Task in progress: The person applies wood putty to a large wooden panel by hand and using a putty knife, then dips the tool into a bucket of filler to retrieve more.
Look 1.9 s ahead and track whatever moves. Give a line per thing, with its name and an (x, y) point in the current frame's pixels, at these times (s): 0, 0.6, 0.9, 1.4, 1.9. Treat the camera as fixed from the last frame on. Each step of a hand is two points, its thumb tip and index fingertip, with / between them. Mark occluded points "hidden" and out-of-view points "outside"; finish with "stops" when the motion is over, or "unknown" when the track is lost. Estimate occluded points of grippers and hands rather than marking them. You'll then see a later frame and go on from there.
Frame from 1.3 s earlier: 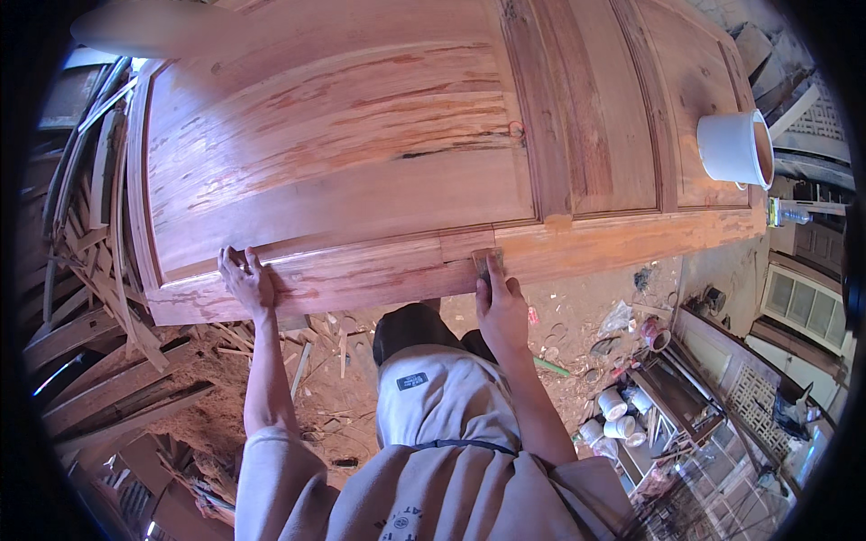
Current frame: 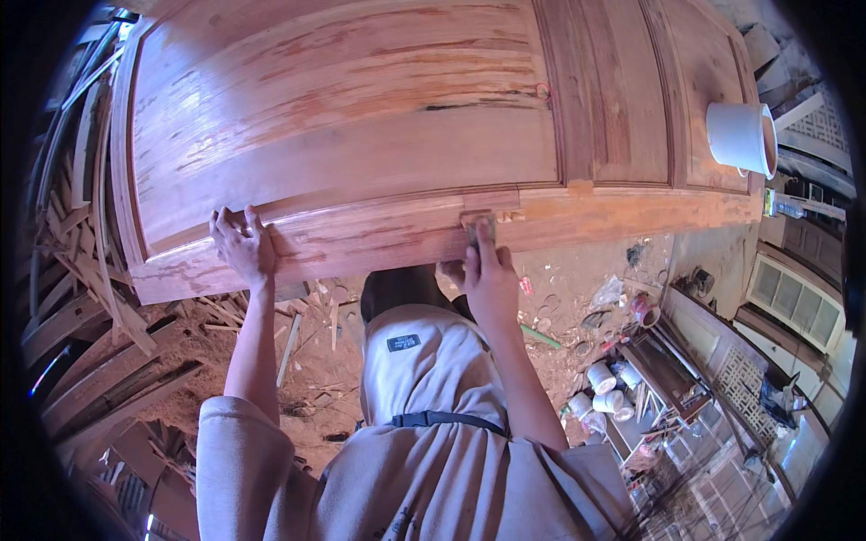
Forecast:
flat putty scraper: (478, 227) (489, 223) (571, 222) (479, 228) (498, 239)
right hand: (471, 259)/(485, 225) (493, 251)/(482, 223) (570, 237)/(564, 216) (474, 255)/(479, 223) (494, 259)/(499, 227)

